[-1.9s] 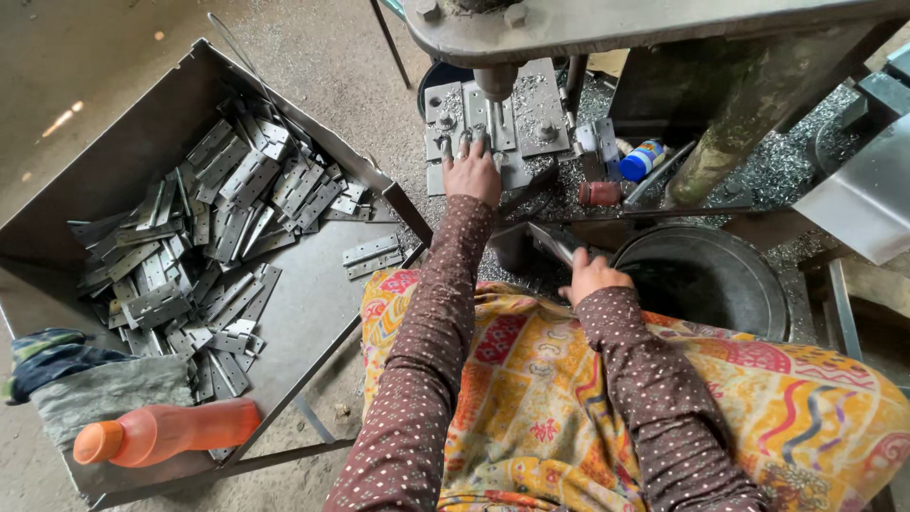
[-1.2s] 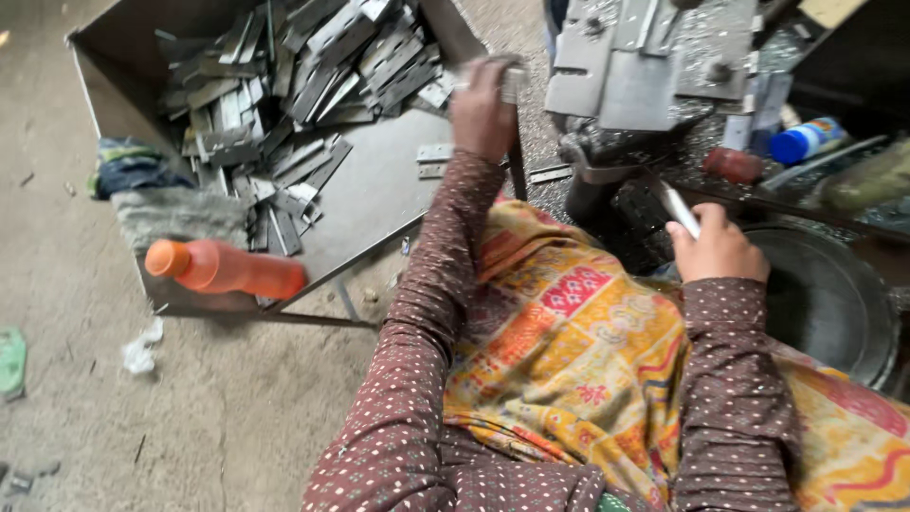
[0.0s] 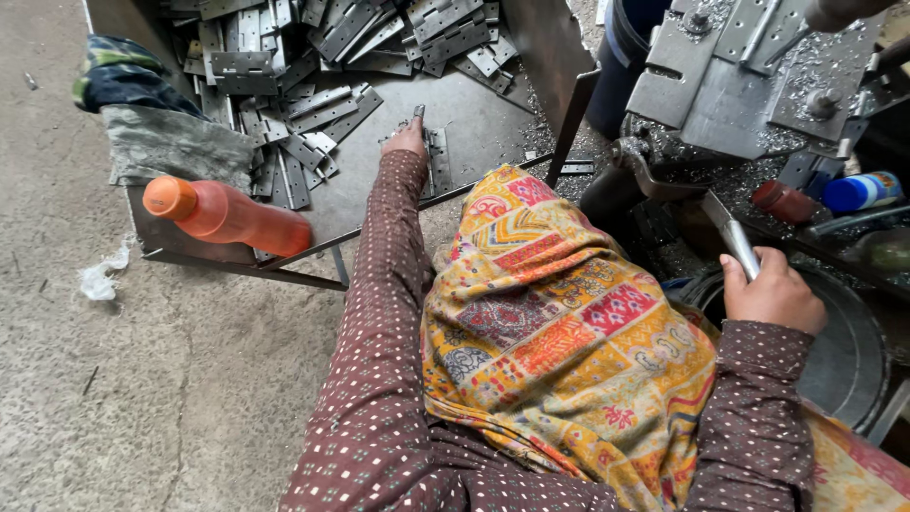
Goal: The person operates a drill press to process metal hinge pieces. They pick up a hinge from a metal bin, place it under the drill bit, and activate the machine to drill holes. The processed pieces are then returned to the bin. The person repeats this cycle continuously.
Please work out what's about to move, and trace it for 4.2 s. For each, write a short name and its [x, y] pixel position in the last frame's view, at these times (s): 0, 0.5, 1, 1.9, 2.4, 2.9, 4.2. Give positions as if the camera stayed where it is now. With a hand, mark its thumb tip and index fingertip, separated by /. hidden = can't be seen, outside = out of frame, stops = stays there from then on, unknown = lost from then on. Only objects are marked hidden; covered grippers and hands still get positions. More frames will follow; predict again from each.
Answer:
steel hinge: [431, 159] [418, 168] [416, 160] [396, 152] [524, 118] [644, 89] [688, 91]
metal drill press lever: [737, 240] [737, 245] [736, 245] [713, 231] [692, 220] [674, 214] [679, 224]
left hand: [415, 136]/[420, 114] [392, 138]/[396, 119] [401, 127]/[402, 117] [377, 144]/[361, 104] [495, 75]/outside [649, 54]/[634, 4] [671, 136]/[663, 104]
right hand: [728, 261]/[758, 263] [730, 264]/[757, 271] [729, 265]/[755, 269] [704, 249]/[734, 255] [680, 241]/[707, 243] [663, 234]/[689, 240] [662, 265]/[698, 252]

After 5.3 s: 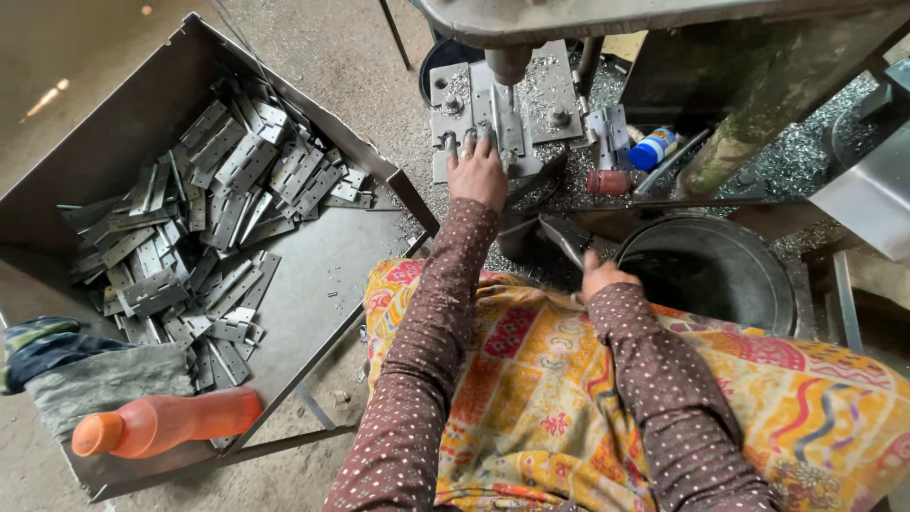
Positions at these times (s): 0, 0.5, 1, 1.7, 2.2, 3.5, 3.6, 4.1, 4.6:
steel hinge: [498, 122] [498, 103] [495, 96] [509, 163] [477, 133] [502, 139] [501, 136] [496, 120] [497, 103]
left hand: [494, 164]/[493, 155] [495, 152]/[494, 149] [493, 131]/[492, 133] [498, 196]/[498, 180] [484, 169]/[489, 143] [500, 176]/[493, 170] [505, 169]/[495, 167] [499, 165]/[494, 156] [498, 148]/[496, 137]
right hand: [576, 290]/[596, 259] [568, 308]/[589, 256] [565, 302]/[584, 249] [562, 252]/[584, 246] [558, 251]/[581, 245] [578, 298]/[594, 267] [579, 283]/[599, 256] [567, 301]/[590, 258] [564, 303]/[586, 245]

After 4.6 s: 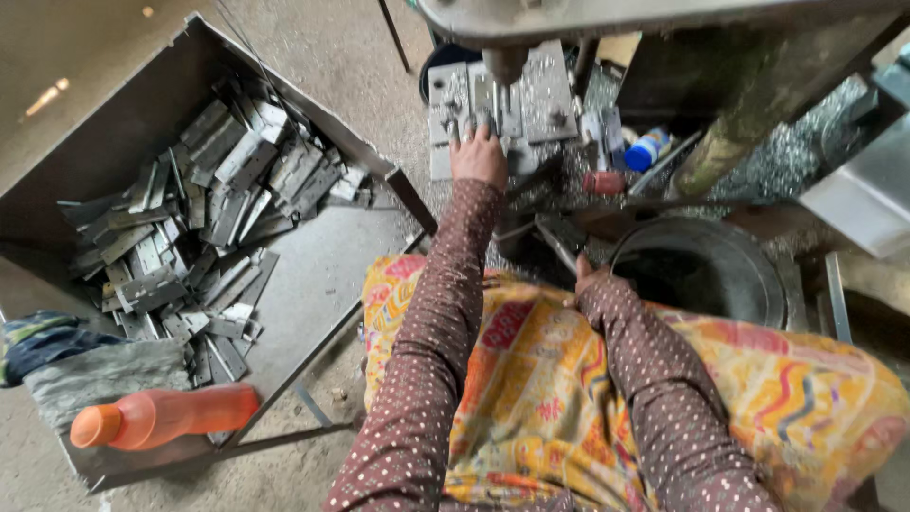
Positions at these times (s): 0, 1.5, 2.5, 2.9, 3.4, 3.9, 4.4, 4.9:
metal drill press lever: [560, 247] [562, 221] stops
two-pronged wire hook: [249, 51] hidden [297, 94] [232, 115] [222, 339] [265, 246] [216, 271] [197, 147]
left hand: [496, 148]/[493, 137] [416, 201]/[416, 186] [339, 100]/[314, 82] [337, 164]/[302, 141] [306, 339]/[301, 315] [396, 347]/[354, 312] [347, 335]/[313, 314] [258, 181]/[243, 173]
right hand: [560, 302]/[582, 245] [489, 210]/[475, 190] [429, 170]/[424, 124] [419, 143]/[412, 107] [409, 303]/[399, 275] [385, 290]/[381, 290] [384, 183]/[377, 144] [427, 153]/[427, 113]

